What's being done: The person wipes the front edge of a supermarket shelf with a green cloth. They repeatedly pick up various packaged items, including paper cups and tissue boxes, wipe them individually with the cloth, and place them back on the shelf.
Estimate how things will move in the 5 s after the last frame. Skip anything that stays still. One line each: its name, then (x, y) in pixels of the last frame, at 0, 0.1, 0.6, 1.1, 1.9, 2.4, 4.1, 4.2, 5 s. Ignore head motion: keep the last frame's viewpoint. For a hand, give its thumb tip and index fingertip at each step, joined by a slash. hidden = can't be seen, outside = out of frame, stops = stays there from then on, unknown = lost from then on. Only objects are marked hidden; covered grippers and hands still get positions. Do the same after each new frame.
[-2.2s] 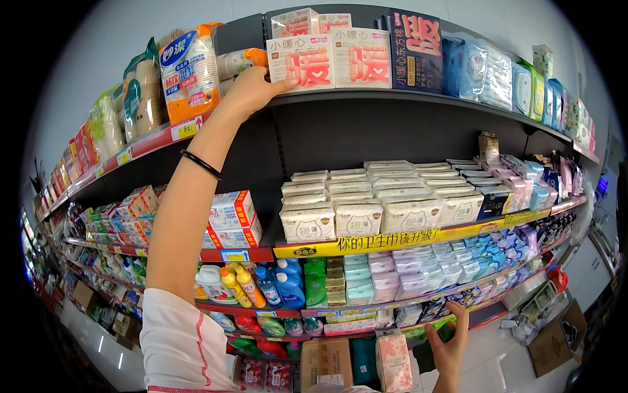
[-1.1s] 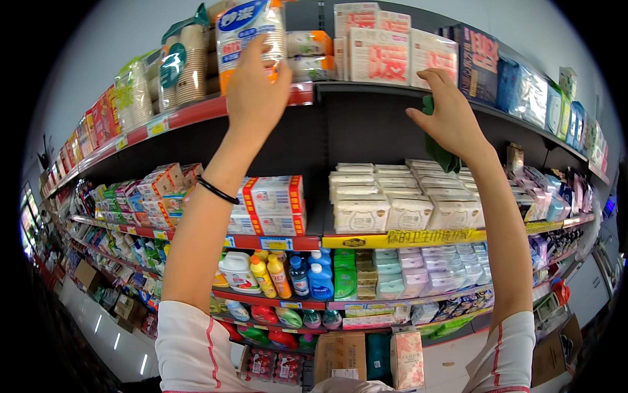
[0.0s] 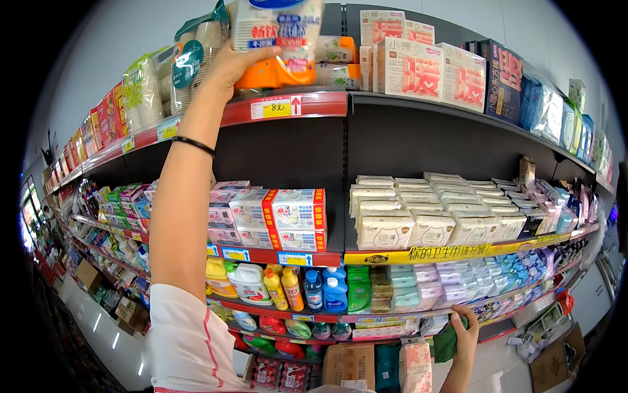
green cloth: (446, 342) (452, 343) (447, 328) (378, 347) (397, 341) (365, 340) (384, 336) (385, 337) (371, 352)
orange pack of white paper cups: (278, 37) (253, 24) (312, 306) (353, 348) (364, 354) (378, 343) (350, 323) (349, 323) (359, 330)
left hand: (277, 51)/(261, 40) (259, 26)/(237, 14) (323, 336)/(301, 317) (348, 363)/(325, 345) (348, 372)/(337, 352) (352, 367)/(337, 345) (337, 333)/(342, 317) (336, 334)/(342, 318) (355, 345)/(341, 325)
right hand: (454, 315)/(456, 309) (465, 314)/(462, 311) (462, 315)/(447, 312) (380, 337)/(373, 324) (400, 333)/(395, 328) (368, 354)/(362, 339) (386, 350)/(384, 339) (387, 351)/(384, 340) (369, 370)/(369, 361)

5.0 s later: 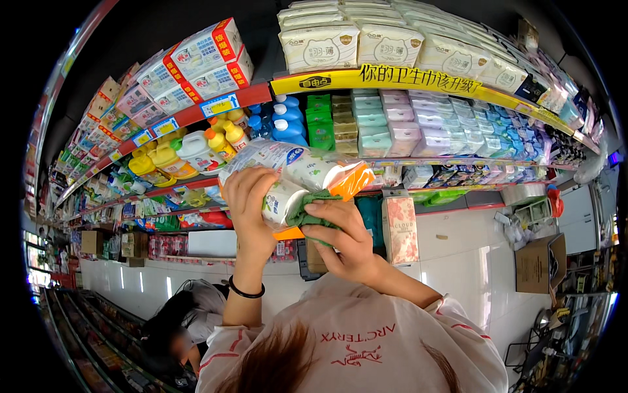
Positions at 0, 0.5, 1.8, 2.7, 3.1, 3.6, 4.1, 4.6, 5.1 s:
green cloth: (314, 211) (386, 161) (409, 190) (407, 208) (396, 197) (391, 204) (363, 210) (348, 212) (358, 205)
orange pack of white paper cups: (294, 180) (278, 188) hidden hidden hidden hidden hidden hidden hidden
left hand: (297, 202)/(272, 177) (285, 210)/(270, 186) unknown
right hand: (317, 236)/(310, 225) (391, 169)/(395, 153) (419, 197)/(419, 187) (414, 212)/(413, 201) (401, 205)/(398, 195) (396, 209)/(392, 198) (366, 213)/(362, 201) (351, 218)/(345, 204) (350, 205)/(347, 196)

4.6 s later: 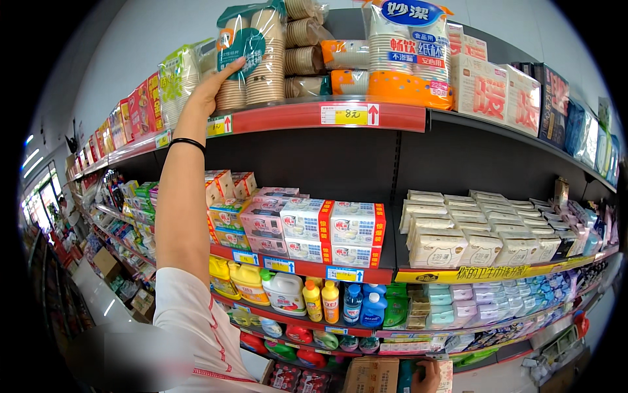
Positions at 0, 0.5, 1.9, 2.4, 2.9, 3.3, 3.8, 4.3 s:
green cloth: (420, 372) (427, 367) (420, 347) (447, 345) (405, 391) (432, 343) (399, 375) (407, 363)
teal pack of brown paper cups: (251, 56) (165, 118) (374, 365) (377, 364) (359, 373) (358, 368) (354, 381) (359, 369)
left hand: (240, 61)/(239, 68) (148, 151)/(134, 129) (380, 390)/(364, 366) outside/(359, 369) (357, 382)/(358, 369) (350, 383)/(338, 364) (354, 391)/(347, 370) (366, 392)/(350, 367)
right hand: (421, 376)/(420, 366) (420, 367)/(420, 361) (424, 363)/(425, 348) (450, 345)/(449, 335) outside (437, 352)/(430, 346) (412, 387)/(406, 386) (411, 376)/(409, 366)

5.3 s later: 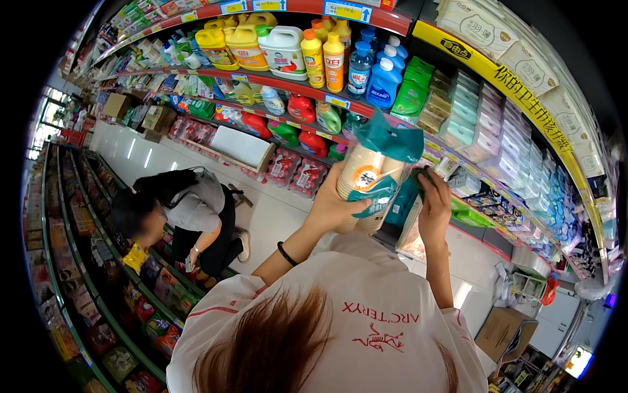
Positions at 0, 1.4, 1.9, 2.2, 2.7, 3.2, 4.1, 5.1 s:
green cloth: (420, 181) (463, 225) (420, 226) (381, 212) (398, 205) (401, 187) (372, 120) (333, 113)
teal pack of brown paper cups: (376, 175) outside hidden hidden hidden hidden hidden hidden
left hand: (370, 201)/(356, 164) (117, 31)/(128, 3) unknown
right hand: (431, 191)/(424, 175) (463, 236)/(462, 229) (419, 241)/(418, 228) (381, 221)/(379, 207) (395, 222)/(395, 210) (402, 197)/(400, 185) (390, 121)/(389, 110) (357, 143)/(365, 125)

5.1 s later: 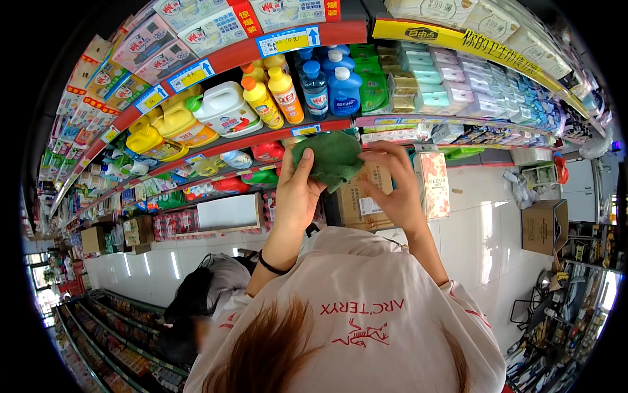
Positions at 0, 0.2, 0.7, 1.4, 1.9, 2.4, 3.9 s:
green cloth: (330, 159) (339, 159) (344, 173) (350, 172) (377, 165) (322, 190) (330, 181)
left hand: (308, 150)/(311, 139) (318, 155)/(321, 147) (328, 168)/(321, 148) (302, 161)/(302, 150) (328, 172)/(338, 172) (317, 166)/(340, 156) (366, 186)/(369, 160)
right hand: (368, 174)/(368, 155) (366, 161)/(365, 150) (366, 145)/(354, 143) (404, 145)/(386, 137) (405, 137)/(387, 132) (315, 175)/(315, 174) (374, 148)/(381, 143)

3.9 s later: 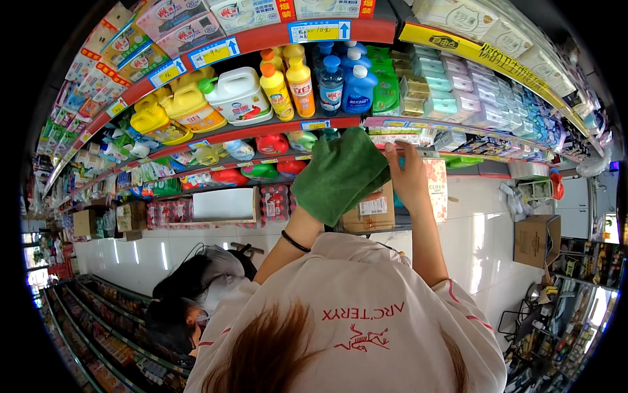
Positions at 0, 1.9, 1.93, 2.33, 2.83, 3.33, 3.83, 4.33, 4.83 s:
green cloth: (341, 175) (406, 171) (416, 171) (409, 177) (412, 183) (420, 186) (453, 166) (388, 122) (423, 131)
white packet with red stripe: hidden outside outside outside outside outside outside (428, 112) (382, 149)
left hand: (376, 182)/(381, 157) (371, 163)/(363, 148) (379, 166)/(370, 149) (390, 158)/(379, 130) outside outside (355, 14)/outside (348, 108)/(372, 85) (397, 187)/(366, 124)
right hand: (386, 146)/(391, 142) (448, 153)/(439, 142) (465, 149)/(443, 134) (424, 167)/(400, 155) (406, 194)/(405, 167) (436, 187)/(422, 170) (463, 169)/(455, 142) (378, 152)/(367, 94) (426, 114)/(412, 103)

